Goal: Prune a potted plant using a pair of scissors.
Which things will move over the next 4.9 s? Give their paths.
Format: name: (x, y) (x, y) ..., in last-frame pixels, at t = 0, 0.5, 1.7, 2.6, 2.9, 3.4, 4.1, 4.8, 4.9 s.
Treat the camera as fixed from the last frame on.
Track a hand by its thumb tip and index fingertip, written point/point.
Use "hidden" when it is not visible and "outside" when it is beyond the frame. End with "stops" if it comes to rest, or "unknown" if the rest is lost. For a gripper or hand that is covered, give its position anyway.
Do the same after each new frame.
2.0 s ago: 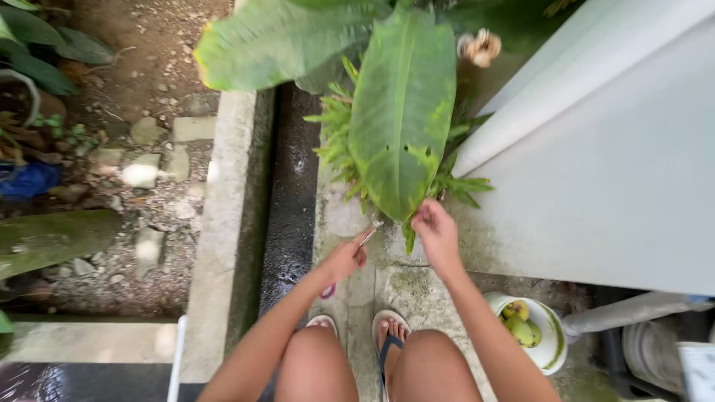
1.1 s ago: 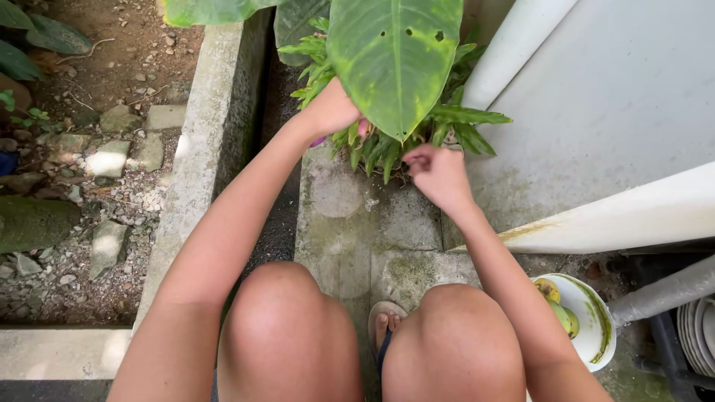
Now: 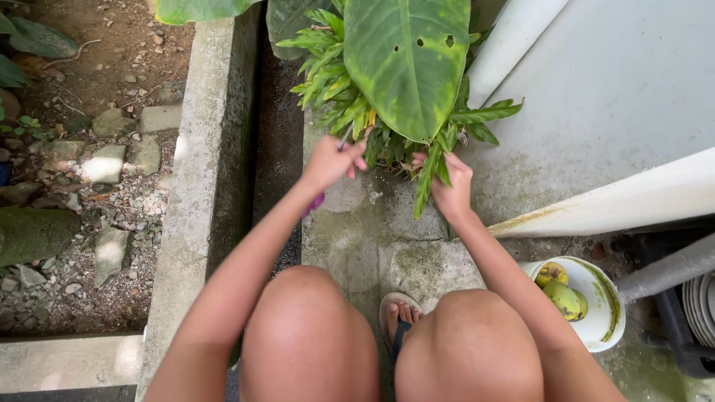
pink-handled scissors: (328, 173) (375, 226) (351, 291) (348, 278) (356, 283) (359, 294) (352, 319) (352, 269) (353, 274)
long thin dried stem: hidden hidden (416, 277) (381, 281) (390, 286) (412, 312) (385, 318) (357, 302) (358, 294)
curled dried brown stem: hidden hidden hidden (406, 248) (408, 283) (437, 316) (393, 323) (429, 317) (429, 317)
left hand: (363, 146)/(362, 166) (402, 187)/(404, 197) (382, 257)/(374, 259) (371, 240)/(370, 248) (382, 244)/(380, 246) (386, 256)/(386, 259) (366, 274)/(372, 279) (365, 230)/(373, 223) (373, 231)/(376, 229)
right hand: (425, 163)/(422, 152) (416, 221)/(408, 212) (406, 164)/(412, 162) (411, 206)/(405, 206) (402, 238)/(397, 243) (420, 273)/(415, 271) (378, 288)/(377, 285) (385, 177)/(384, 174) (387, 170)/(384, 168)

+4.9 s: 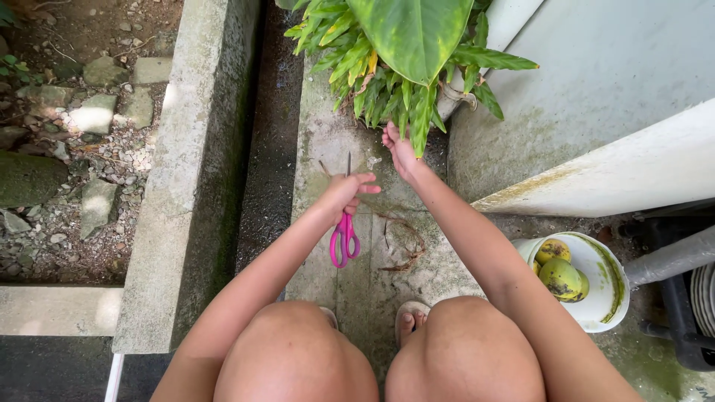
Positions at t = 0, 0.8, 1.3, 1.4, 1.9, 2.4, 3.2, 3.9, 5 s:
pink-handled scissors: (345, 220) (339, 207) (328, 194) (330, 184) (350, 94) (329, 178) (343, 203) (358, 202) (327, 223)
long thin dried stem: (335, 181) (366, 197) (371, 206) stops
small yellow leaf: (372, 61) (372, 61) (372, 61) (372, 61) (372, 61) (390, 97) (432, 110) (432, 95) (404, 228)
left hand: (369, 176)/(373, 177) (363, 164)/(368, 163) (351, 149)/(355, 148) (355, 136)/(359, 133) (370, 95)/(362, 97) (357, 125)/(353, 131) (365, 162)/(366, 162) (373, 168)/(379, 163) (332, 180)/(335, 180)
right hand: (390, 123)/(387, 122) (440, 116)/(453, 92) (408, 206)/(407, 196) (408, 212)/(396, 185) (387, 98)/(385, 90) (389, 102)/(388, 109) (428, 104)/(427, 109) (441, 116)/(438, 117) (370, 120)/(369, 122)

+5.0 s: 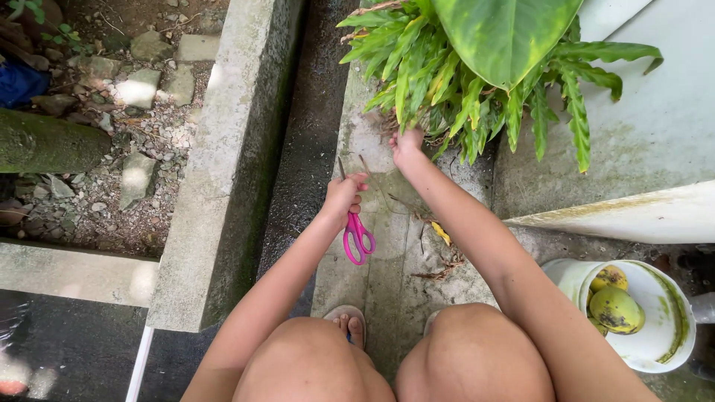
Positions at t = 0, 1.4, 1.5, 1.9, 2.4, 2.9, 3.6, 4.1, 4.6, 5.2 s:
pink-handled scissors: (353, 221) (350, 229) (352, 230) (342, 231) (339, 226) (337, 220) (360, 217) (366, 219) (356, 219) (359, 217)
small yellow leaf: (440, 232) (440, 232) (440, 232) (436, 237) (436, 256) stops
left hand: (362, 177)/(365, 176) (361, 187)/(363, 188) (363, 188)/(365, 189) (362, 199)/(362, 195) (365, 185)/(356, 187) (393, 214)/(389, 208) (395, 195)/(391, 196) (400, 189)/(396, 189) (384, 193)/(383, 192) (389, 187)/(386, 187)
right hand: (404, 115)/(403, 117) (435, 276)/(440, 275) (439, 265)/(443, 270) (427, 241)/(440, 211) (431, 206)/(430, 205) (428, 124)/(437, 120) (461, 176)/(451, 183) (446, 217)/(436, 230) (436, 209)/(438, 201) (447, 182)/(437, 189)

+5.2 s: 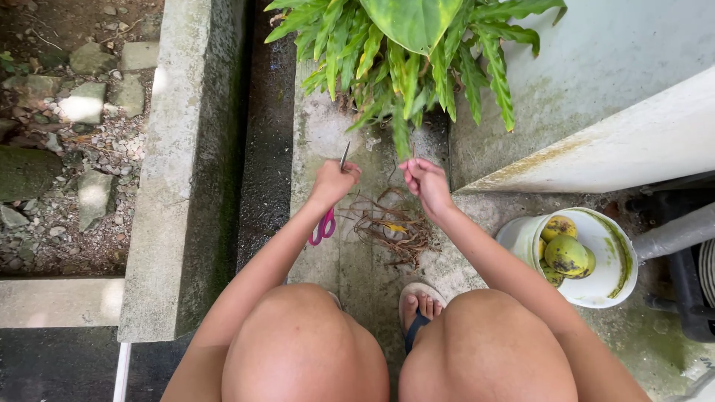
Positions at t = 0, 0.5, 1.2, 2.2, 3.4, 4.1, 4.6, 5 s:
pink-handled scissors: (331, 203) (328, 208) (335, 191) (331, 196) (317, 173) (383, 159) (396, 130) (375, 139)
potted plant with narrow green leaves: (402, 54) (402, 54) (402, 54) (402, 54) (402, 54) (402, 54) (402, 54) (390, 61)
left hand: (356, 170)/(355, 172) (352, 173)/(353, 173) (357, 154)/(359, 152) (353, 161)/(357, 154) (331, 136)/(332, 123) (356, 151)/(347, 153) (345, 143)/(342, 138) (324, 132)/(325, 125)
right hand: (411, 159)/(401, 167) (414, 242)/(423, 230) (413, 119)/(428, 110) (407, 128)/(403, 130) (365, 110)/(360, 104) (381, 163)/(381, 157) (394, 137)/(393, 137) (375, 151)/(375, 143)

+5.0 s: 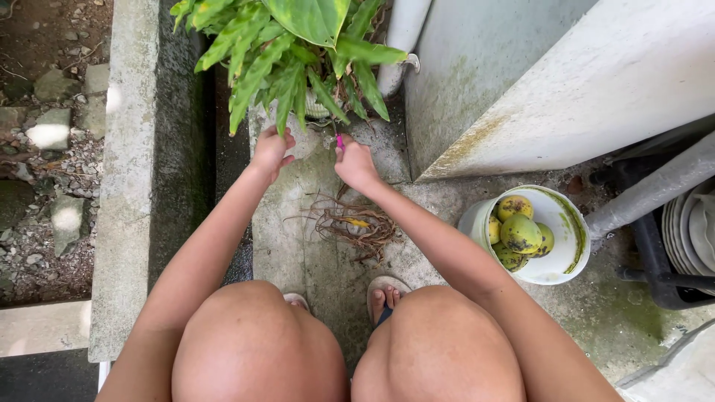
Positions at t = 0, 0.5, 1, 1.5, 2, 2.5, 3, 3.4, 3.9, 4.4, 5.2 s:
pink-handled scissors: (338, 137) (327, 135) (320, 138) (328, 140) (316, 165) (338, 169) (360, 196) (363, 200) (361, 201) (336, 131) (324, 125)
potted plant with narrow green leaves: (302, 54) (300, 68) stops
left hand: (289, 136)/(290, 129) (305, 166)/(309, 160) (305, 164)/(313, 160) (307, 164)/(315, 162) (317, 156)/(322, 170) (333, 155)/(341, 166) (354, 174)/(366, 183) (356, 178)/(368, 190) (358, 182)/(366, 189) (334, 129)/(347, 127) (319, 120)/(328, 121)
right hand: (340, 149)/(340, 142) (326, 146)/(324, 142) (323, 152)/(321, 143) (328, 150)/(328, 141) (316, 177)/(320, 165) (335, 175)/(334, 175) (364, 174)/(369, 167) (366, 174)/(368, 166) (363, 172)/(370, 181) (336, 145)/(336, 140) (325, 130)/(321, 118)

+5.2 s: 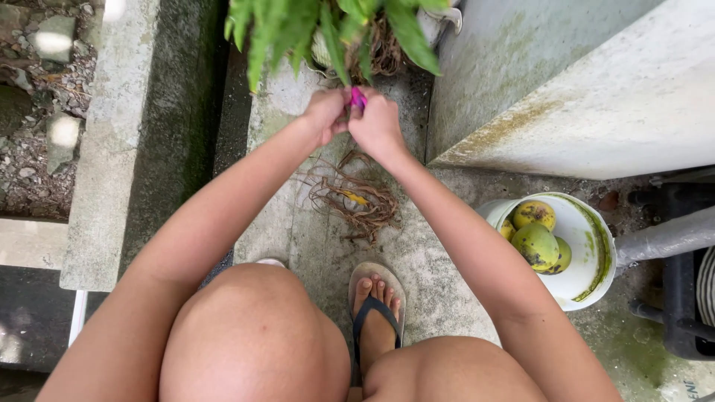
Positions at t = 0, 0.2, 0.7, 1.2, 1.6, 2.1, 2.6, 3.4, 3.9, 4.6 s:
pink-handled scissors: (355, 96) (354, 131) (348, 159) (348, 167) (347, 171) (346, 171) (340, 169) (344, 173) (351, 175) (355, 175)
clump of dried brown leaves: (380, 54) (380, 54) (371, 73) (391, 108) (399, 123) (407, 157) (386, 196) (389, 190) stops
left hand: (350, 90)/(360, 93) (345, 103)/(355, 116) (341, 141)/(349, 147) (341, 150)/(348, 156) (341, 151)/(348, 156) (340, 153)/(346, 159) (332, 150)/(340, 155) (337, 153)/(345, 160) (344, 153)/(353, 161) (349, 155)/(358, 161)
right hand: (356, 102)/(354, 88) (364, 99)/(368, 97) (361, 86)/(385, 82) (400, 108)/(406, 86) (419, 105)/(417, 98) (429, 167)/(426, 170) (395, 204)/(415, 180) (389, 190)/(384, 194) (392, 64)/(388, 74) (401, 172)/(406, 166)

